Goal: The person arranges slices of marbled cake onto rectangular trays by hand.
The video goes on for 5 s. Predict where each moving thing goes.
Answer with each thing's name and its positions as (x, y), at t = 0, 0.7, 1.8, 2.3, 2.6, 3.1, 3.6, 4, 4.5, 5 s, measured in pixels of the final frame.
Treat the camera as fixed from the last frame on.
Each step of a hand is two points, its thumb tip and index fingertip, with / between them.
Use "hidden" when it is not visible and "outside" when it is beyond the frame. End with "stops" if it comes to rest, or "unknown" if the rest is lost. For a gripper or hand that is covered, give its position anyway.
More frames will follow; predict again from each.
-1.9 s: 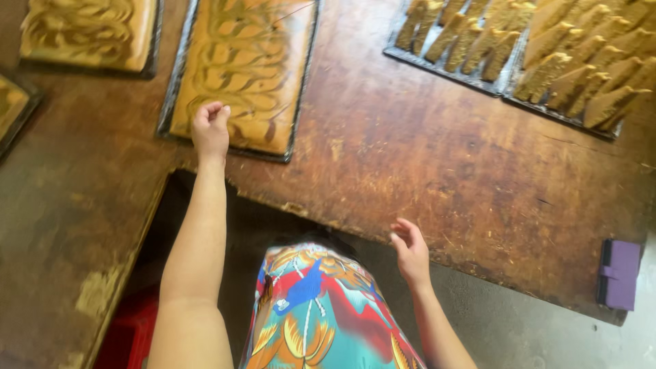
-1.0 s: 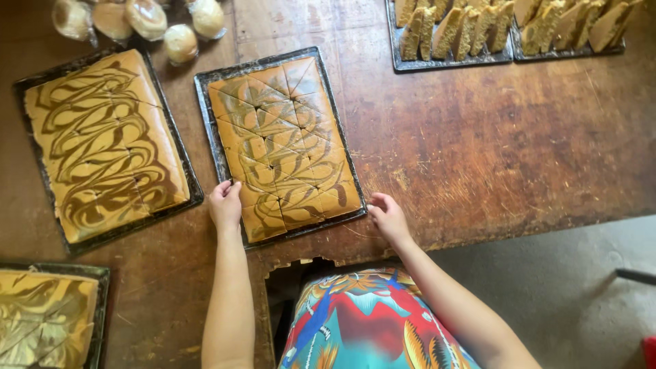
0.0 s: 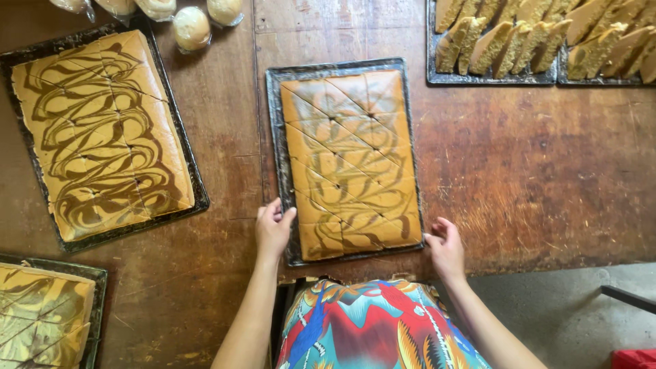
marbled cake slice: hidden (319, 109) (320, 91) stops
marbled cake slice: hidden hidden hidden hidden (318, 138) (311, 144) (293, 125) (302, 129) (300, 123) (300, 123)
marbled cake slice: hidden hidden hidden hidden (328, 130) (331, 129) (324, 129) (316, 121) stops
marbled cake slice: hidden hidden hidden hidden hidden hidden hidden hidden (320, 173) (306, 169)
left hand: (293, 210)/(279, 199) (308, 121)/(300, 117) (314, 111)/(292, 86) (302, 115)/(287, 94) (321, 140)/(317, 131) (314, 164)/(307, 148) (310, 151)/(303, 129) (314, 150)/(301, 120) (327, 180)/(321, 158) (319, 191)/(316, 172)
right hand: (427, 237)/(438, 221) (310, 113)/(315, 93) (331, 94)/(335, 89) (317, 155)/(325, 132) (321, 135)/(323, 128) (335, 133)/(336, 120) (330, 134)/(330, 117) (311, 184)/(320, 168) (336, 165)/(330, 152) (337, 165)/(330, 149)

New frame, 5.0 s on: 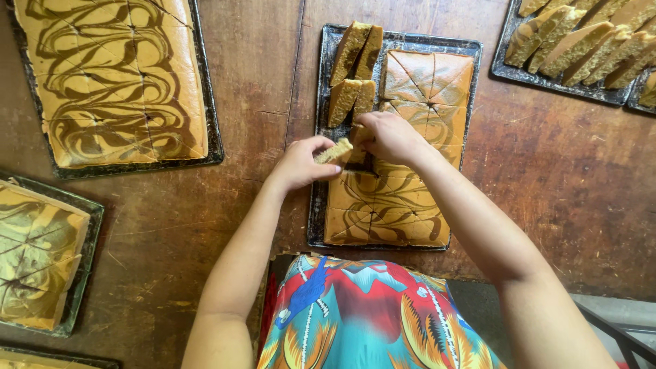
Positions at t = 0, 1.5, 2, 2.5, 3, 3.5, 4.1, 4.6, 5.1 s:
marbled cake slice: (334, 152) (333, 128) stops
marbled cake slice: (360, 144) (354, 130) stops
marbled cake slice: hidden (338, 182) (337, 167) (331, 163) stops
marbled cake slice: hidden hidden hidden hidden hidden (347, 208) (335, 205) (327, 196) (327, 196)
marbled cake slice: hidden hidden hidden hidden (343, 221) (376, 194) (351, 207) (347, 197) (347, 197)
left hand: (341, 175)/(339, 151) (335, 200)/(333, 177) (341, 176)/(330, 157) (322, 219)/(313, 224) (351, 243)/(341, 235) (342, 211)/(338, 193) (335, 206)/(344, 177) (332, 202)/(337, 166) (399, 64)/(404, 37)
right hand: (363, 146)/(360, 126) (368, 176)/(361, 157) (358, 179)/(350, 156) (339, 207)/(341, 192) (351, 225)/(359, 206) (379, 202)/(384, 183) (348, 209)/(348, 190) (377, 170)/(378, 151) (384, 57)/(397, 49)

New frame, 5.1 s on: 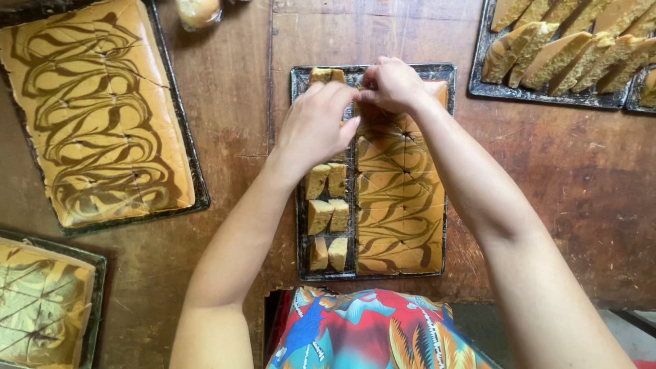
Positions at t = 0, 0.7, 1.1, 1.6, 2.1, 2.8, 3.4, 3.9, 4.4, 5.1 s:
marbled cake slice: hidden (378, 88) (344, 86) (352, 83) (350, 71) stops
marbled cake slice: (371, 103) (397, 85) (380, 79) stops
marbled cake slice: hidden hidden hidden hidden (368, 151) (355, 108) stops
marbled cake slice: hidden hidden hidden hidden hidden hidden hidden (374, 182) (359, 154) (360, 153)
marbled cake slice: hidden hidden hidden hidden hidden hidden (372, 169) (378, 152) (382, 156) (382, 156)
left hand: (359, 118)/(360, 92) (369, 118)/(387, 77) (364, 64)/(353, 58) (356, 77)/(347, 62) (369, 166)/(357, 139) (357, 117)/(350, 92) (358, 128)/(356, 97) (363, 197)/(365, 181) (358, 161)/(355, 143) (363, 176)/(356, 164)
right hand: (357, 98)/(369, 87) (382, 76)/(377, 64) (347, 127)/(357, 122) (351, 148)/(351, 126) (380, 123)/(381, 101) (358, 161)/(364, 155) (366, 168)/(358, 153) (386, 161)/(382, 138) (383, 164)/(391, 158) (374, 191)/(372, 181)

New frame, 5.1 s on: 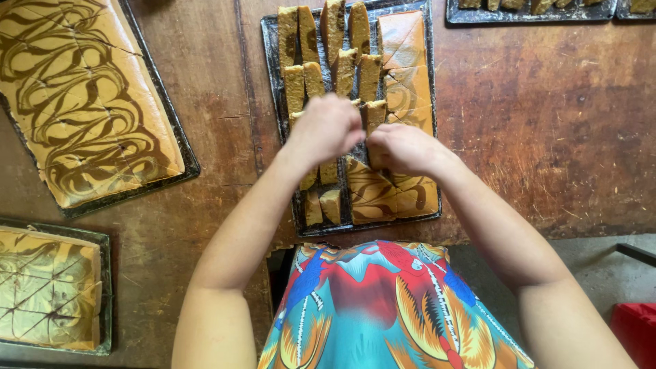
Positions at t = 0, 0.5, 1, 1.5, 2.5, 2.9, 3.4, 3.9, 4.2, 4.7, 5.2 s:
marbled cake slice: hidden (367, 163) (362, 145) (355, 155) stops
marbled cake slice: hidden hidden hidden hidden (380, 208) (363, 201) (366, 199) (357, 199) stops
marbled cake slice: hidden hidden hidden (368, 203) (388, 180) (387, 193) stops
marbled cake slice: hidden hidden hidden hidden hidden hidden hidden hidden (395, 44) (381, 38) (383, 41)
left hand: (362, 143)/(353, 132) (362, 180)/(374, 150) (359, 154)/(356, 139) (360, 158)/(354, 128) (369, 207)/(377, 199) (384, 201)/(376, 172) (366, 201)/(368, 176) (406, 30)/(411, 11) (395, 29)/(396, 4) (382, 27)/outside (385, 25)/outside
right hand: (375, 158)/(373, 148) (384, 161)/(373, 137) (366, 209)/(369, 184) (366, 208)/(367, 185) (394, 184)/(390, 169) (393, 196)/(386, 166) (400, 187)/(398, 169) (417, 52)/(426, 43) (401, 41)/(420, 26) (416, 35)/(432, 32) (406, 53)/(426, 26)

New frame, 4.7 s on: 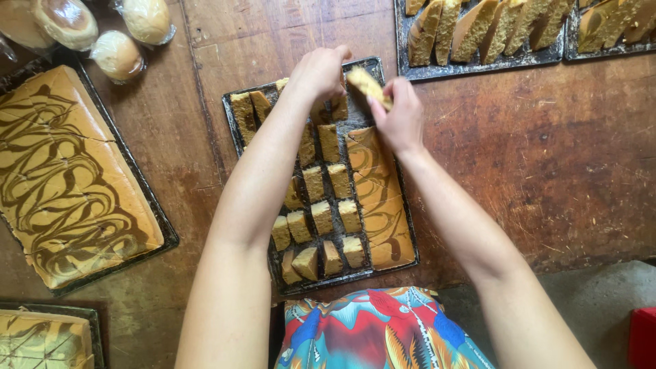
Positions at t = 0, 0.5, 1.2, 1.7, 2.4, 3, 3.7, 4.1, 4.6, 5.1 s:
marbled cake slice: (339, 103) (342, 105) (341, 87) stops
marbled cake slice: (368, 86) (361, 97) (362, 79) stops
marbled cake slice: hidden hidden (385, 120) (412, 150) (411, 148) (354, 139) (357, 131) stops
marbled cake slice: hidden hidden hidden (380, 153) (381, 143) (382, 131) stops
marbled cake slice: hidden hidden hidden hidden hidden (391, 159) (421, 187) (439, 181) (372, 173) (372, 173)
left hand: (340, 91)/(347, 57) (342, 90)/(349, 59) (369, 152)/(362, 141) (376, 169)/(385, 138) (403, 162)/(410, 115) (356, 137)/(354, 116) (388, 192)/(403, 159) (398, 190)/(404, 136) (366, 170)/(366, 157) (369, 163)/(361, 153)
right hand: (371, 96)/(386, 93) (366, 111)/(379, 88) (386, 133)/(397, 127) (426, 156)/(427, 157) (430, 137)/(427, 125) (389, 169)/(400, 162) (431, 189)/(433, 187) (463, 176)/(452, 165) (385, 201)/(399, 186) (393, 203)/(407, 194)

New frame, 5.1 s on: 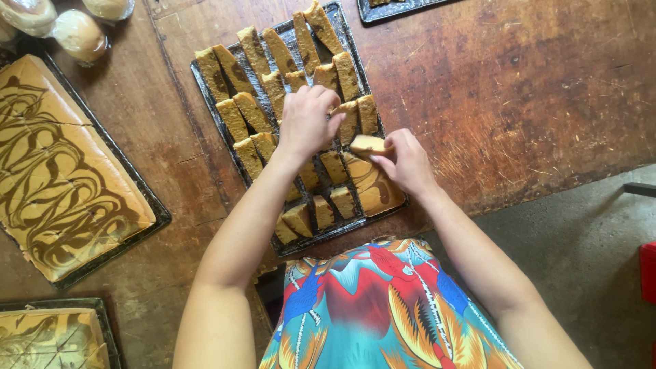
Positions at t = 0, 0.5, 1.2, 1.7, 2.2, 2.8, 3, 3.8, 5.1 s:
marbled cake slice: (370, 146) (408, 168) (417, 164) (357, 162) (362, 147) stops
marbled cake slice: hidden (385, 176) (388, 149) stops
marbled cake slice: hidden hidden hidden (384, 185) (405, 155) (426, 173) (418, 181) (375, 182) (342, 135)
marbled cake slice: hidden hidden hidden hidden (388, 192) (395, 170) (394, 171) (390, 175) (363, 132)
left hand: (344, 116)/(335, 107) (387, 190)/(380, 172) (394, 182)/(402, 123) (362, 160)/(356, 143) (389, 195)/(382, 185) (406, 183)/(395, 145) (416, 212)/(417, 166) (376, 200)/(372, 174) (284, 189)/(291, 189)
right hand: (376, 158)/(389, 146) (426, 172)/(432, 169) (442, 157)/(439, 145) (378, 185)/(397, 173) (422, 161)/(433, 156) (451, 168)/(436, 164) (441, 171)/(422, 165) (396, 198)/(401, 164) (364, 166)/(358, 168)

